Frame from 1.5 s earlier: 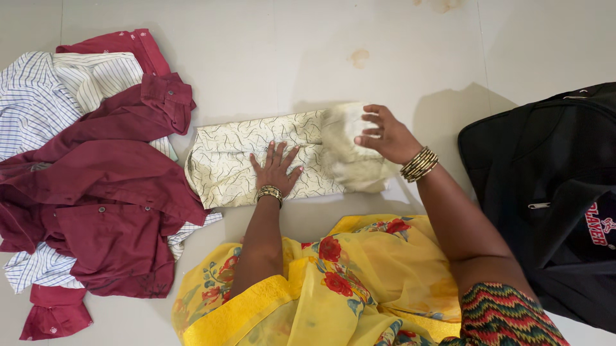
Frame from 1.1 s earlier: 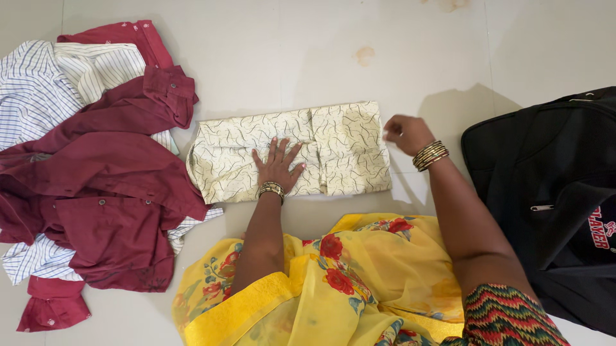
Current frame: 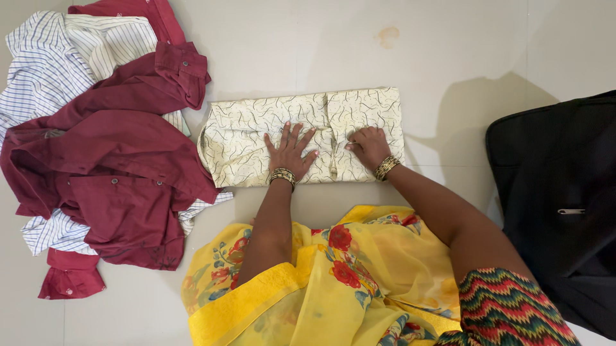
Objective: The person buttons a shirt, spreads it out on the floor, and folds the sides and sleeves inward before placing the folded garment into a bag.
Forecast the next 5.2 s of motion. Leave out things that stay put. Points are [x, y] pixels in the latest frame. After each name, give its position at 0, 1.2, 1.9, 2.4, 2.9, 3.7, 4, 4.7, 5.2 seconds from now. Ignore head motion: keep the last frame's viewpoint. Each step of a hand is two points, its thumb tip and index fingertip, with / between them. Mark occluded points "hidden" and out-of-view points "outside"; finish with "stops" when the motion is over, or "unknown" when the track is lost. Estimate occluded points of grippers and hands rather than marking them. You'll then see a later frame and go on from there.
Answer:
cream patterned shirt: [302, 138] [302, 138] [301, 139] [307, 141] [343, 131] [297, 136] [301, 138] [324, 68] [326, 151]
left hand: [318, 152]/[312, 129] [358, 165]/[337, 127] [360, 164]/[336, 125] [354, 160]/[342, 134] [236, 161]/[222, 138] [245, 152]/[232, 129] [247, 151]/[232, 127] [259, 159]/[247, 134] [277, 167]/[266, 142]
right hand: [347, 147]/[351, 143] [339, 131]/[348, 101] [361, 112]/[369, 87] [392, 128]/[402, 123] [404, 90]/[416, 78] [340, 121]/[362, 104] [341, 119]/[348, 114] [351, 86]/[351, 77] [336, 196]/[336, 184]

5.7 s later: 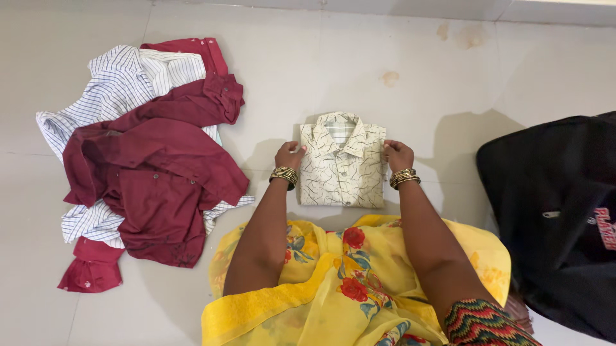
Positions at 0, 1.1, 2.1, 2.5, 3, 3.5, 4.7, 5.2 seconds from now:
left hand: [306, 148]/[297, 144] [343, 155]/[325, 131] [346, 162]/[318, 133] [359, 198]/[349, 173] [358, 197]/[350, 173] [356, 202]/[351, 171] [354, 199]/[347, 167] [329, 180]/[313, 161]
right hand: [384, 144]/[383, 142] [359, 144]/[380, 129] [371, 134]/[374, 124] [325, 156]/[334, 135] [296, 167]/[306, 143] [292, 154]/[304, 133] [365, 138]/[375, 133] [333, 176]/[351, 155]

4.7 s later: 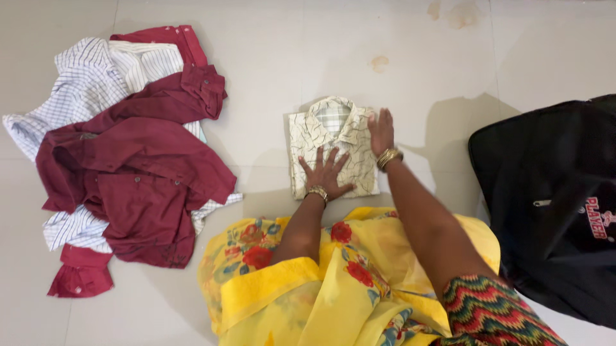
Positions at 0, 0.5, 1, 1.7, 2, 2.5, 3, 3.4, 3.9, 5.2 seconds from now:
left hand: [354, 189]/[345, 157] [328, 171]/[309, 151] [318, 157]/[296, 141] [313, 156]/[288, 140] [359, 196]/[344, 168] [361, 214]/[351, 179] [362, 206]/[349, 184] [365, 208]/[356, 177] [361, 209]/[353, 180] [345, 196]/[323, 170]
right hand: [363, 124]/[374, 117] [331, 167]/[350, 143] [349, 148]/[361, 129] [371, 136]/[375, 124] [346, 147]/[350, 131] [325, 166]/[334, 142] [336, 163]/[340, 146] [348, 146]/[354, 138] [345, 136]/[354, 109] [279, 141]/[279, 131]

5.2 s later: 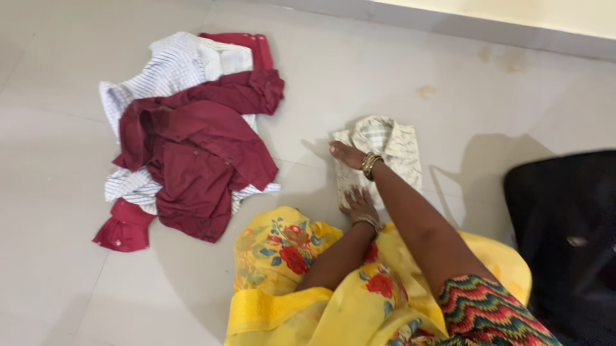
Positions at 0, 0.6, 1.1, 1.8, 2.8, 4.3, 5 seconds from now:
cream patterned shirt: [379, 163] [383, 165] [378, 166] [391, 169] outside outside outside
black duffel bag: [568, 245] [568, 245] [568, 245] [568, 245] outside outside outside
left hand: [378, 216]/[362, 187] [342, 170]/[329, 171] [352, 170]/[336, 172] [385, 183]/[376, 170] outside [614, 290]/outside [598, 289]/outside
right hand: [333, 149]/[332, 141] [441, 170]/[446, 172] [405, 171]/[414, 172] [402, 173]/[398, 166] outside [567, 234]/[590, 199] outside

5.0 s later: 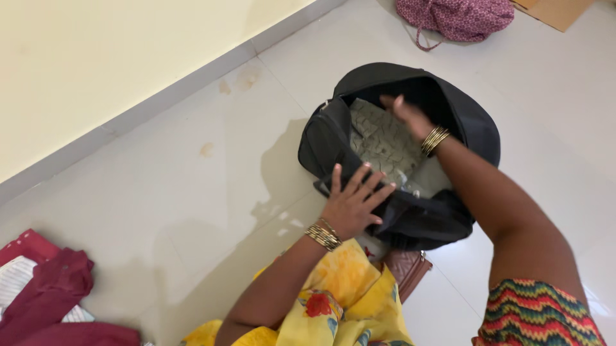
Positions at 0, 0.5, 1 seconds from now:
black duffel bag: [399, 157] [383, 209] [383, 209]
left hand: [378, 222]/[387, 192] [248, 319]/[239, 290] outside
right hand: [395, 102]/[380, 103] [345, 234]/[331, 223] [253, 278]/[247, 266]

